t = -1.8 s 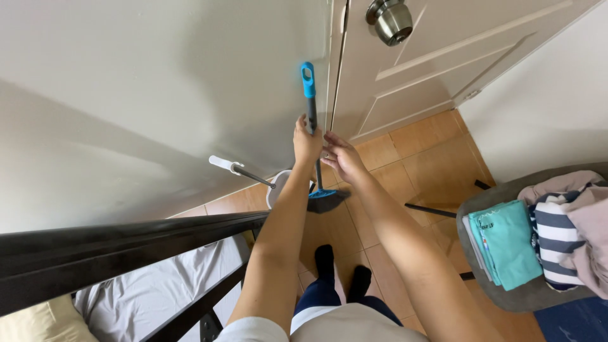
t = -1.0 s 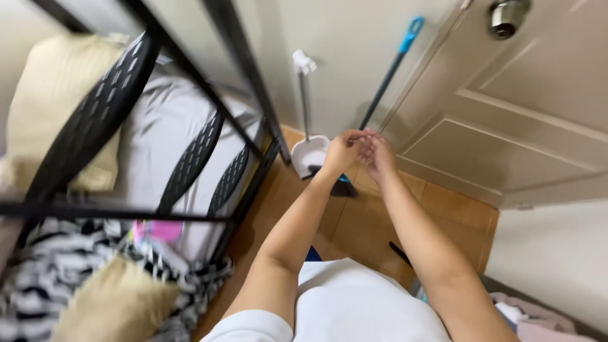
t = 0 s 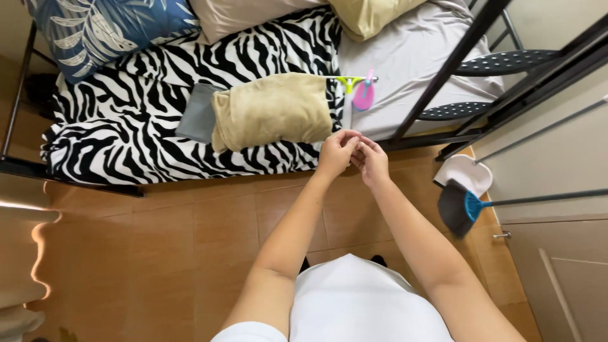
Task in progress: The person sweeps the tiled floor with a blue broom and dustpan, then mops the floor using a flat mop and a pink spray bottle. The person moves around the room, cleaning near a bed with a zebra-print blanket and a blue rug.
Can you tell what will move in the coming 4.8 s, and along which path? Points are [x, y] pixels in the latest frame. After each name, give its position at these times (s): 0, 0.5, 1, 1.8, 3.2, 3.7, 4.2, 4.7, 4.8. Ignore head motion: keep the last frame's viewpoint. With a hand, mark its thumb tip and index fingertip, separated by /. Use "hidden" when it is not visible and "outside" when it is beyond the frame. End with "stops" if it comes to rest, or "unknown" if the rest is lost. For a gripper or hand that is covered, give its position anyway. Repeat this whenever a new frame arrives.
pink spray bottle: [364, 94] [364, 94] [364, 94] [364, 127] outside outside outside outside outside
left hand: [356, 138]/[358, 136] [344, 124]/[347, 124] [360, 101]/[362, 99] [362, 127]/[350, 114] outside outside outside outside outside
right hand: [361, 143]/[361, 138] [368, 126]/[368, 127] [366, 97]/[371, 94] [368, 116]/[365, 115] outside outside outside outside outside

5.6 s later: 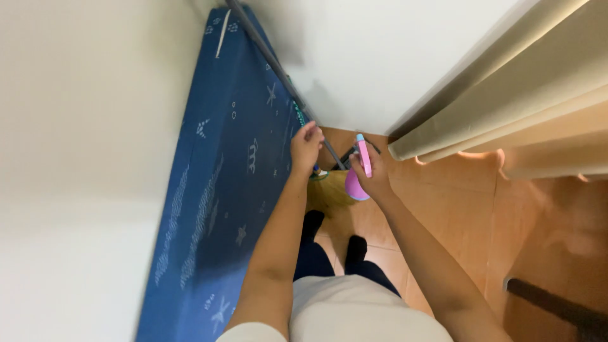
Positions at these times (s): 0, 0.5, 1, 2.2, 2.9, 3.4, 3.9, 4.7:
pink spray bottle: [358, 177] [349, 154] [389, 204] outside outside outside outside outside
grey flat mop: [333, 155] [325, 148] [385, 152] outside outside outside outside outside
left hand: [319, 130]/[316, 122] [299, 86]/[288, 83] [391, 140]/[384, 142] outside outside outside outside outside
right hand: [351, 158]/[355, 143] [346, 139]/[353, 125] [390, 187]/[401, 176] outside outside outside outside outside

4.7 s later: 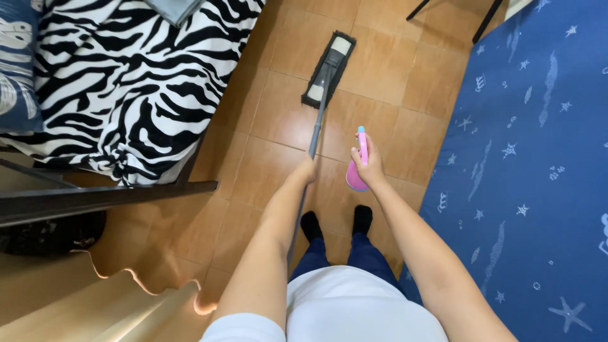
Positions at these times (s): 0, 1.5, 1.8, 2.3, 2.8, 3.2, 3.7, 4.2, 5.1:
pink spray bottle: [358, 167] [347, 37] [348, 19] [372, 2] [384, 3] [390, 1] [386, 8] [360, 22] [375, 16]
grey flat mop: [326, 90] outside outside outside outside outside outside outside outside
left hand: [316, 169]/[310, 154] [298, 40]/[299, 40] [306, 15]/[307, 13] [323, 16]/[324, 8] [332, 11]/[332, 5] [342, 3]/[344, 7] [334, 11]/[337, 14] [302, 22]/[307, 23] [314, 19]/[315, 18]
right hand: [352, 149]/[358, 134] [346, 24]/[357, 11] [355, 6]/outside outside outside outside outside [368, 0]/[374, 3] outside

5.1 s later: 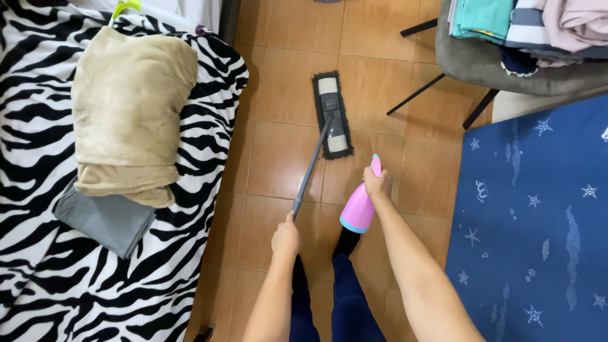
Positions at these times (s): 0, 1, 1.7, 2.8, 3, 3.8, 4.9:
pink spray bottle: [360, 203] [389, 166] [361, 206] [314, 255] [317, 247] [341, 173] [331, 169]
grey flat mop: [329, 123] [375, 61] [360, 128] [270, 187] [273, 175] [301, 82] [315, 62]
left hand: [289, 225]/[290, 213] [351, 138]/[347, 138] [323, 192]/[319, 202] [258, 257]/[254, 255] [280, 270]/[278, 268] [294, 180]/[293, 181] [304, 156]/[299, 153]
right hand: [368, 168]/[367, 173] [386, 146]/[386, 149] [365, 184]/[367, 189] [308, 242]/[314, 234] [313, 233]/[319, 226] [342, 160]/[344, 156] [336, 151]/[339, 151]

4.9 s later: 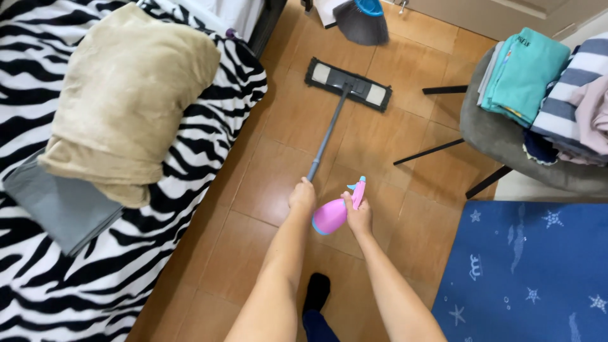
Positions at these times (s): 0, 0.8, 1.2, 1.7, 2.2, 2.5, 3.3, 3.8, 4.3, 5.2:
pink spray bottle: [335, 211] outside outside [312, 334] [331, 287] [328, 256] [335, 189] [375, 179] [388, 176] [402, 182]
grey flat mop: [344, 94] [303, 224] [304, 249] [323, 215] [329, 168] [317, 140] [328, 89] [349, 97] [357, 96] [404, 68]
left hand: [307, 187]/[302, 182] [238, 324]/[239, 314] outside/[240, 338] [271, 313]/[273, 298] [284, 258]/[277, 252] [272, 223]/[262, 231] [282, 178]/[282, 166] [291, 215]/[294, 197] [303, 212]/[303, 195] [363, 155]/[360, 146]
right hand: [345, 193]/[348, 193] [295, 329]/[304, 322] outside/[308, 338] [311, 307]/[328, 289] [329, 260]/[340, 242] [327, 230]/[338, 214] [347, 167]/[358, 158] [387, 148]/[388, 145] [403, 146]/[403, 146] [413, 158]/[418, 151]

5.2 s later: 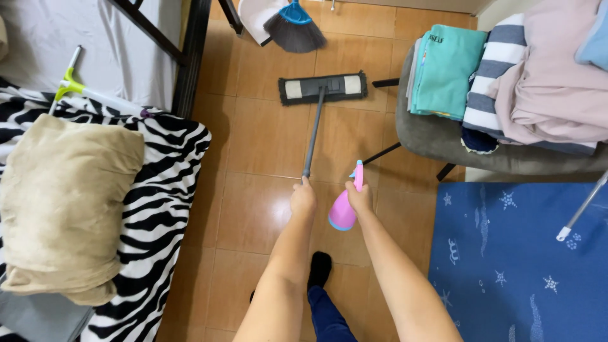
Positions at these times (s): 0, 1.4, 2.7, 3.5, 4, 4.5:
pink spray bottle: [345, 205] [328, 257] outside outside [254, 249] [259, 205]
grey flat mop: [322, 96] [316, 162] [256, 340] [247, 248] [242, 147] [246, 94]
left hand: [306, 187]/[303, 178] [294, 245]/[292, 233] outside [237, 339]/[238, 322] [223, 243]/[225, 226] [227, 192]/[228, 176]
right hand: [349, 182]/[354, 172] [331, 237]/[333, 241] outside [273, 329]/[282, 313] [251, 229]/[255, 229] [257, 185]/[267, 175]

